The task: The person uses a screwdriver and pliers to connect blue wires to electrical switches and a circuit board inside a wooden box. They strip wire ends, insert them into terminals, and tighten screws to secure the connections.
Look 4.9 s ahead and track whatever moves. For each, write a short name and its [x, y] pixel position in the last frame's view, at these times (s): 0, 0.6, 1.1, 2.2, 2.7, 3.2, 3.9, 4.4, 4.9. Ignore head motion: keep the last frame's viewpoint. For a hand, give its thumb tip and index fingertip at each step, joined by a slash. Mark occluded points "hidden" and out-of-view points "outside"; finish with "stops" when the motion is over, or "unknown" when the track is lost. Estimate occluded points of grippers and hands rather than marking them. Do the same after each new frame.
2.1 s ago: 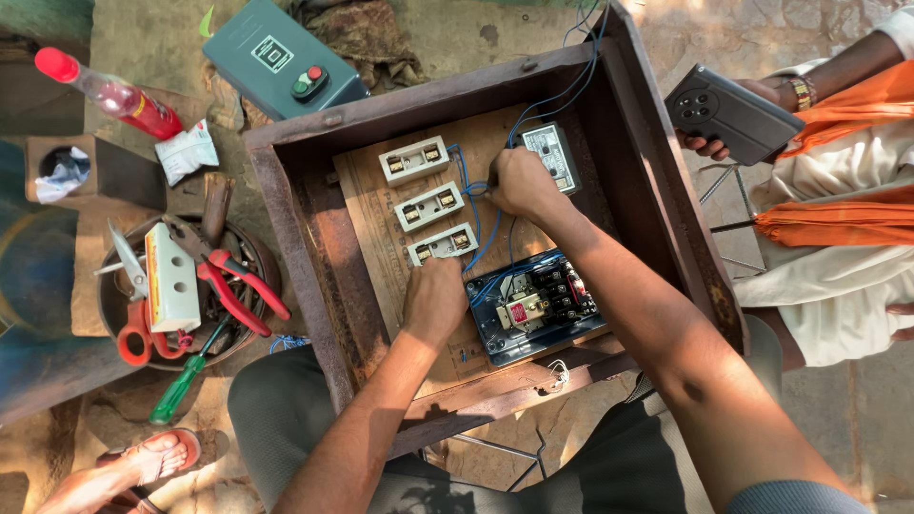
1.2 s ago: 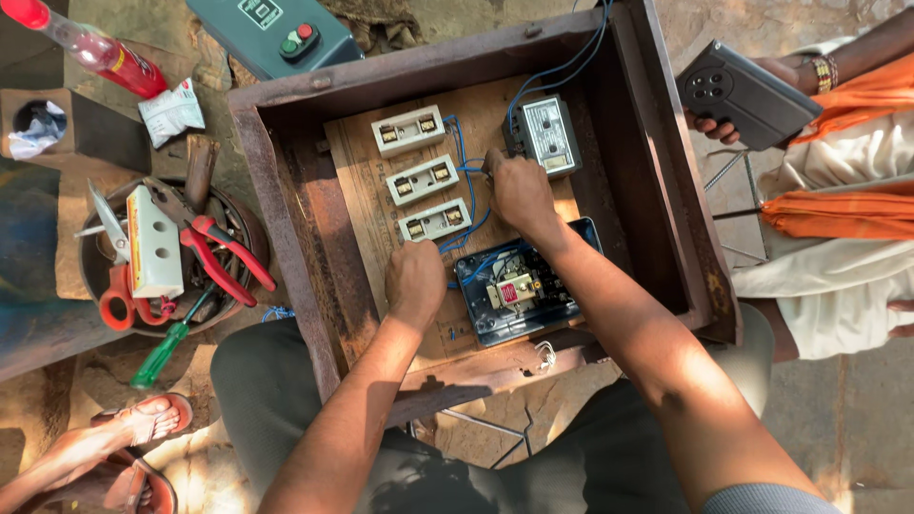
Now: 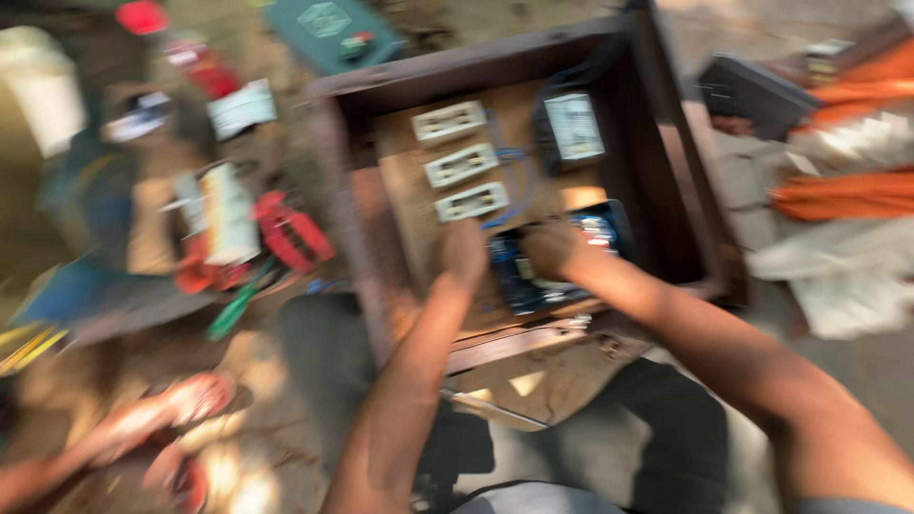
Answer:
red-handled pliers: [283, 226] [283, 226] [276, 204] [600, 388] hidden hidden [590, 422] [493, 369] [401, 320]
long blue wire: [319, 298] [319, 298] [319, 298] [319, 298] [326, 314] [320, 336] [351, 441] [355, 423] [346, 415]
left hand: [478, 225]/[477, 231] [272, 299]/[257, 289] [296, 230]/[285, 239] [295, 381]/[303, 380] [327, 329]/[316, 332] [348, 376]/[348, 362] [422, 437]/[405, 424] [397, 364]/[375, 370] [383, 373]/[390, 365]
right hand: [543, 259]/[542, 259] [560, 324]/[543, 297] [587, 335]/[580, 321] [571, 394]/[564, 364] unknown

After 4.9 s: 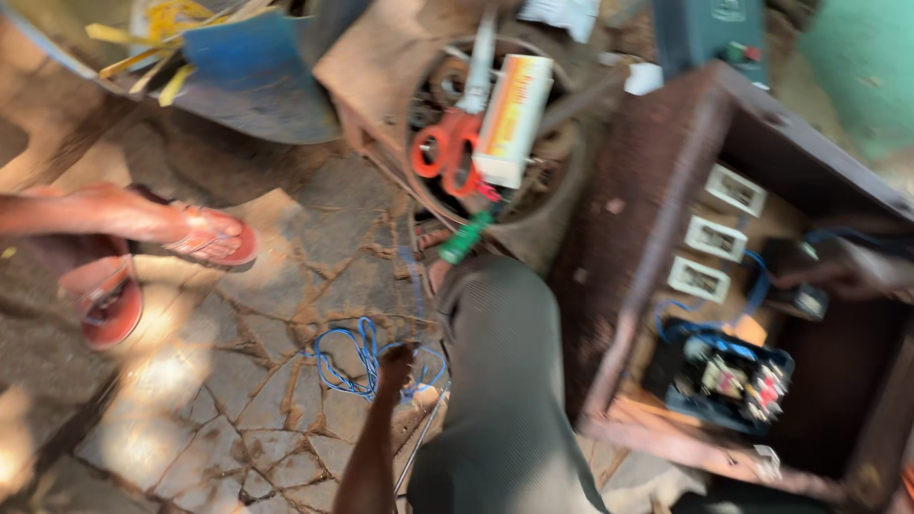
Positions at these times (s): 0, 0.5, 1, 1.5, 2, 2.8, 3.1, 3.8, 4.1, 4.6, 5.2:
red-handled pliers: [619, 366] [570, 257] [549, 196] [549, 196] [549, 196] [549, 196] [503, 159] [680, 510] outside outside outside
long blue wire: [368, 360] [326, 413] outside outside outside [445, 451] [464, 456] [608, 501] [642, 508] outside outside
left hand: [416, 336]/[424, 331] [286, 442]/[304, 436] outside unknown

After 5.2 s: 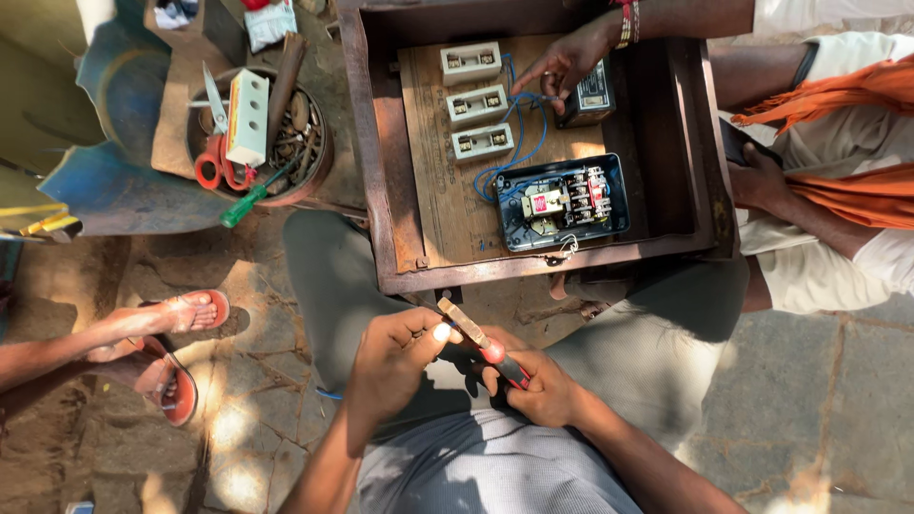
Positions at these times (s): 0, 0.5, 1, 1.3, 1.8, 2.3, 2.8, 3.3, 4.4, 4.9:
red-handled pliers: [488, 347] [485, 360] [429, 326] [366, 205] [337, 167] stops
green-handled screwdriver: [256, 196] [256, 196] [256, 196] [256, 196] [246, 206] [341, 287] [533, 322] hidden [561, 352] [612, 278]
long blue wire: [414, 338] [354, 389] [337, 372] [340, 363] [313, 368] [298, 339] [415, 376] [427, 362] [274, 324] [371, 276]
left hand: [448, 328]/[458, 333] [434, 346]/[410, 365] [350, 354]/[352, 344] [346, 347]/[349, 334] [313, 377]/[311, 361] [270, 345]/[284, 334] [404, 385]/[411, 400] [398, 388]/[419, 355] [301, 172]/[335, 126] [477, 214]/[471, 203]
right hand: [509, 391]/[499, 389] [521, 423]/[500, 397] [461, 375]/[450, 365] [351, 201]/[362, 209] [287, 223]/[268, 180] [342, 308]/[335, 288] [455, 380]/[430, 348] [445, 366]/[459, 352] [531, 360]/[541, 343] [592, 287]/[594, 278]

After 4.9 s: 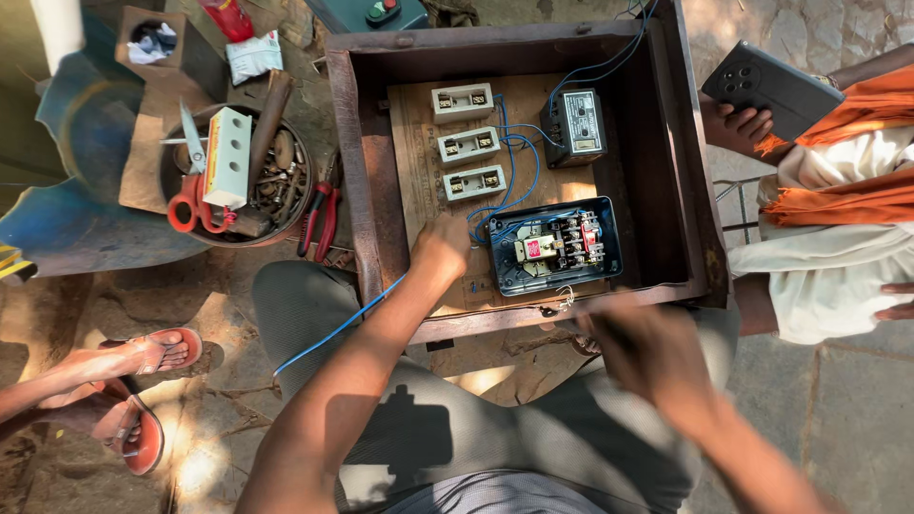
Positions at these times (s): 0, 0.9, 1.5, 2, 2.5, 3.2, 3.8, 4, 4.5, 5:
green-handled screwdriver: [614, 336] [573, 221] [578, 217] [602, 210] [619, 213] [658, 236] [701, 252] [698, 257] [689, 196] [678, 184]
long blue wire: [357, 316] [362, 327] [334, 328] [435, 275] [480, 237] [479, 239] [494, 240] [406, 287] [445, 265] [470, 257]
left hand: [467, 250]/[461, 239] [481, 252]/[469, 240] [450, 257]/[441, 251] [418, 293]/[401, 285] [446, 244]/[440, 241] [450, 249]/[448, 244] [486, 234]/[484, 235] [552, 223]/[564, 216] [603, 257]/[610, 241] [586, 220]/[614, 209]
right hand: [590, 338]/[591, 327] [498, 247]/[507, 242] [515, 236]/[513, 232] [542, 212]/[533, 206] [553, 204]/[557, 198] [587, 188]/[597, 189] [618, 211]/[634, 209] [620, 223]/[629, 223] [628, 201]/[639, 211] [641, 200]/[650, 166]

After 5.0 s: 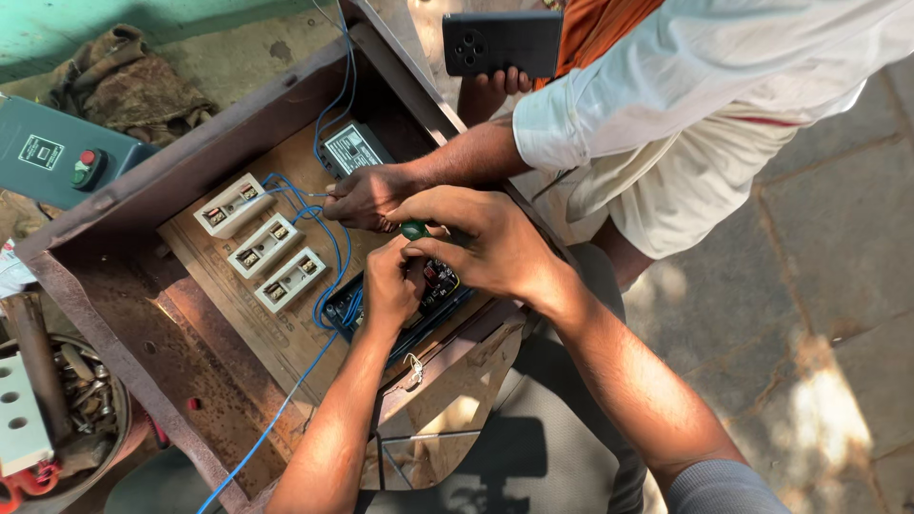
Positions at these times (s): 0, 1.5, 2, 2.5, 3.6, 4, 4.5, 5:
green-handled screwdriver: [414, 233] [402, 251] [424, 248] [419, 253] [232, 473] [202, 469] [260, 392] [258, 406]
long blue wire: [307, 374] [294, 390] [297, 386] [301, 383] [319, 355] stops
left hand: [419, 256]/[434, 235] [417, 265]/[421, 261] [426, 254]/[422, 245] [423, 256]/[419, 248] [280, 434]/[269, 422] [265, 429]/[253, 412] [276, 406]/[270, 384] [270, 416]/[262, 396]
right hand: [411, 250]/[396, 213] [390, 252]/[413, 261] [416, 267]/[403, 234] [419, 265]/[406, 242] [440, 229]/[454, 237] [443, 233]/[434, 230] stops

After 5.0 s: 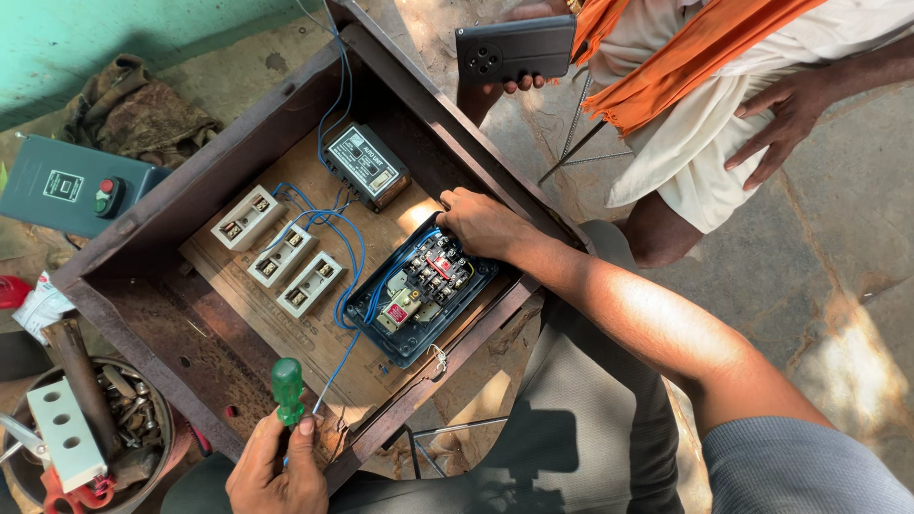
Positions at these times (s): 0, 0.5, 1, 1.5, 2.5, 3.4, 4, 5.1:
green-handled screwdriver: [291, 408] [293, 409] [257, 399] [298, 344] [232, 427] [246, 419] [252, 416] [257, 411]
long blue wire: [346, 357] [345, 356] [344, 354] [360, 325] [345, 356] stops
left hand: [304, 417]/[294, 398] [307, 420]/[297, 399] [311, 379]/[297, 364] [340, 332]/[334, 321] [277, 399]/[267, 390] [288, 395]/[276, 387] [295, 394]/[282, 384] [297, 393]/[284, 383]
right hand: [456, 232]/[443, 222] [445, 232]/[445, 224] [445, 236]/[441, 227] [452, 245]/[445, 232] [445, 232]/[440, 230] [444, 231]/[444, 235] [447, 237]/[441, 235] [441, 228]/[455, 239]

